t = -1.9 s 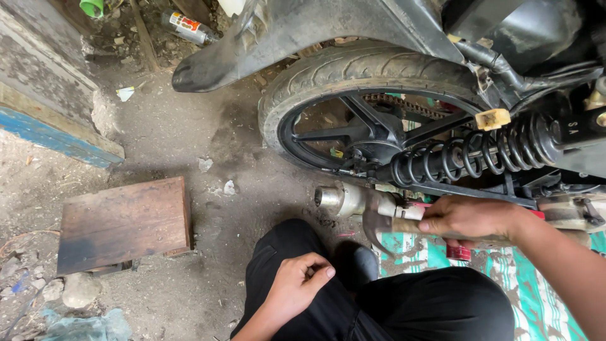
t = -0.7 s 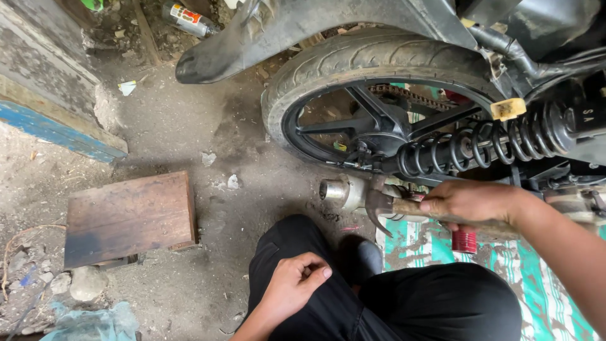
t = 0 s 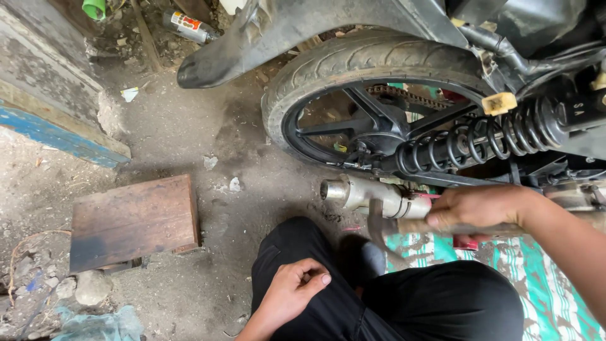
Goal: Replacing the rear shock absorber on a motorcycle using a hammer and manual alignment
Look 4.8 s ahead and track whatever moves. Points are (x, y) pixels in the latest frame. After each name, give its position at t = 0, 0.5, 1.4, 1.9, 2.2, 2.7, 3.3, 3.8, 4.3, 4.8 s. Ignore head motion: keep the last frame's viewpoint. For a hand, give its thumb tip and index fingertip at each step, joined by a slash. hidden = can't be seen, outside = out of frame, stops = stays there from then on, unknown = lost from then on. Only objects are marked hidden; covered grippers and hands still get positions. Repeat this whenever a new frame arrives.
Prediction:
claw hammer with wooden handle: (436, 227) (452, 271) (489, 304) (448, 234) (449, 236) (468, 225) (467, 222) (437, 273) (438, 273) (420, 267)
black coil-spring shock absorber: (502, 135) (502, 135) (493, 134) (486, 135) (489, 136) (494, 136) (495, 137) (494, 140) (478, 138) (481, 138)
left hand: (329, 278)/(328, 279) (331, 274)/(330, 274) (488, 191)/(472, 110) (480, 152)/(485, 124) (482, 153)/(487, 129) (477, 160)/(478, 135) (478, 161)/(474, 138) (476, 157)/(482, 139) (465, 151)/(483, 130) (466, 149)/(481, 135)
right hand: (426, 224)/(445, 237) (439, 297)/(424, 284) (461, 316)/(457, 301) (418, 238)/(420, 232) (417, 247)/(419, 239) (425, 222)/(431, 221) (425, 230)/(428, 226) (408, 282)/(402, 260) (407, 275)/(408, 263) (397, 273)/(401, 263)

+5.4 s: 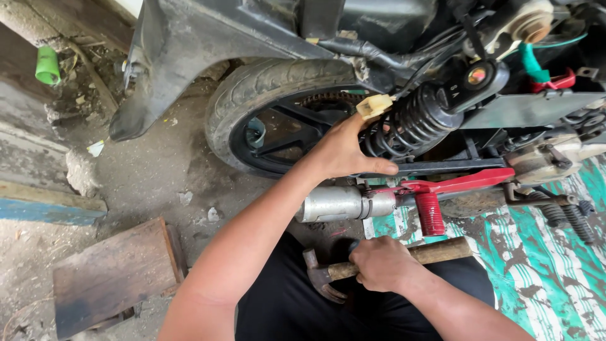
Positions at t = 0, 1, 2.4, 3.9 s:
claw hammer with wooden handle: (381, 262) (378, 264) (392, 266) (393, 271)
black coil-spring shock absorber: (407, 125) (406, 125) (309, 140) (255, 178)
left hand: (393, 170)/(384, 110) (387, 164)/(384, 150) (334, 177)/(333, 139) (242, 172)/(250, 165)
right hand: (362, 276)/(365, 266) (360, 278)/(360, 270) (372, 276)/(372, 271) (370, 284)/(372, 280)

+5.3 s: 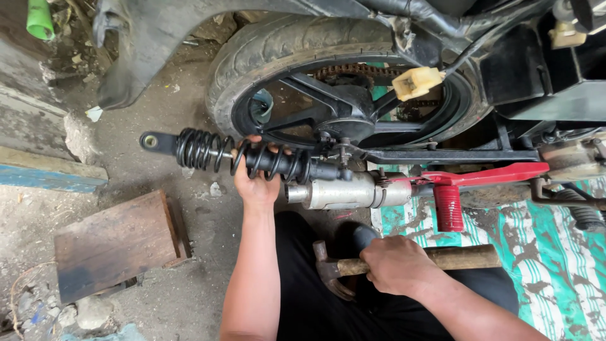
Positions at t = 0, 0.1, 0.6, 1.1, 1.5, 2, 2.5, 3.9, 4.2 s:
claw hammer with wooden handle: (400, 262) (399, 261) (396, 260) (363, 266) (525, 322) hidden hidden hidden hidden
black coil-spring shock absorber: (248, 158) (253, 158) (228, 168) (219, 199) (206, 238) hidden hidden hidden hidden
left hand: (241, 149)/(259, 142) (233, 148)/(256, 139) (230, 166)/(242, 157) (219, 191)/(223, 185) (264, 281)/(327, 260) unknown
right hand: (375, 273)/(378, 269) (374, 272)/(375, 267) (375, 272)/(377, 266) (347, 285)/(343, 279) outside/(464, 312) unknown

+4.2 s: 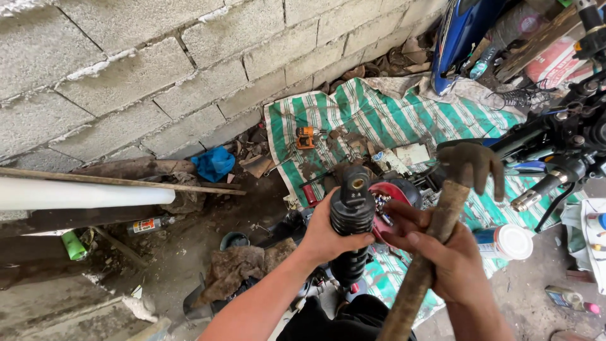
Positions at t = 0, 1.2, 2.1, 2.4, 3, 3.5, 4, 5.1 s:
claw hammer with wooden handle: (431, 248) outside (353, 305) (360, 314) (355, 307) (350, 307) stops
black coil-spring shock absorber: (351, 225) outside (284, 311) (283, 309) (292, 303) (293, 302) (309, 322) (310, 297)
left hand: (372, 235)/(360, 198) outside (292, 321)/(280, 298) (292, 312)/(278, 296) (307, 301)/(283, 293) (309, 299)/(283, 295) (328, 325)/(299, 310) (323, 292)/(301, 290)
right hand: (410, 237)/(409, 221) outside (347, 320)/(342, 309) (352, 329)/(350, 318) (346, 322)/(347, 311) (342, 321)/(343, 311) (344, 327)/(344, 319) (344, 325)/(340, 316)

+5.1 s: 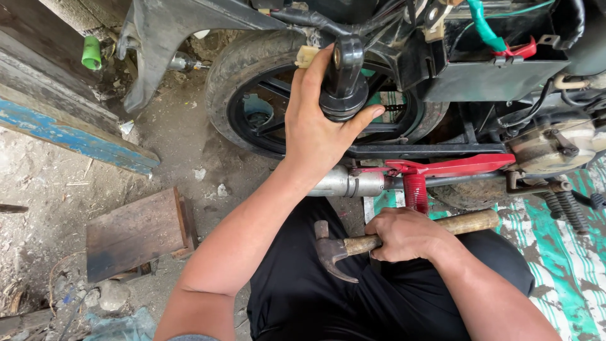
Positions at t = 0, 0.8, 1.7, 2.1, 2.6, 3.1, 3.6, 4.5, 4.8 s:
claw hammer with wooden handle: (398, 238) (397, 236) (399, 235) (401, 234) (399, 234) (399, 225) (396, 196) (395, 197) (392, 192)
black coil-spring shock absorber: (342, 99) (332, 102) (301, 113) (319, 112) (317, 112) (364, 111) (349, 106) (393, 105) (386, 84)
left hand: (378, 109)/(329, 49) (368, 113)/(317, 57) (334, 114)/(274, 73) (350, 115)/(304, 72) (347, 115)/(299, 71) (389, 110)/(364, 65) (379, 110)/(342, 58) (411, 123)/(384, 72) (410, 90)/(371, 55)
right hand: (375, 257)/(373, 242) (375, 254)/(375, 242) (373, 254)/(379, 243) (375, 254)/(380, 244) (380, 252)/(377, 242) (370, 245)/(376, 233) (353, 200)/(361, 193) (352, 198)/(354, 187) (352, 193)/(358, 185)

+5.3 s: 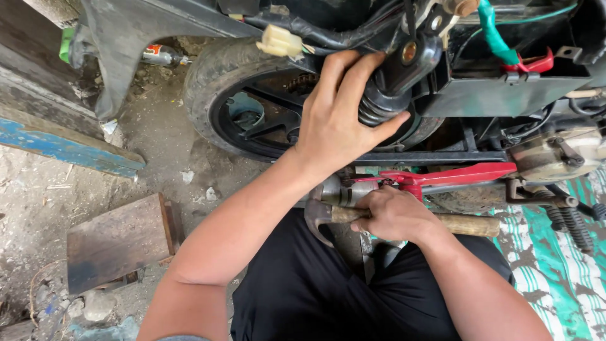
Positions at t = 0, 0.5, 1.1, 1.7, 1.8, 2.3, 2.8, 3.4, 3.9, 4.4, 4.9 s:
claw hammer with wooden handle: (396, 220) (455, 231) hidden hidden hidden hidden hidden hidden (486, 253) stops
black coil-spring shock absorber: (382, 100) (374, 103) (359, 105) (363, 100) (363, 97) (364, 97) (361, 90) (362, 99) (340, 143) (340, 143) hidden
left hand: (402, 111)/(379, 58) (389, 136)/(355, 90) (355, 153)/(322, 100) (358, 145)/(334, 92) (357, 136)/(335, 93) (353, 139)/(337, 96) (353, 117)/(336, 113) (348, 126)/(336, 118) (336, 186)/(311, 181) outside/(469, 313) (595, 149)/(469, 131)
right hand: (354, 227)/(354, 213) (399, 230)/(412, 213) (502, 326)/(520, 314) (540, 253)/(537, 247) (559, 233)/(558, 216) (331, 138)/(356, 117) (350, 113)/(352, 104) (336, 118)/(347, 134) (341, 196)/(358, 170) outside outside

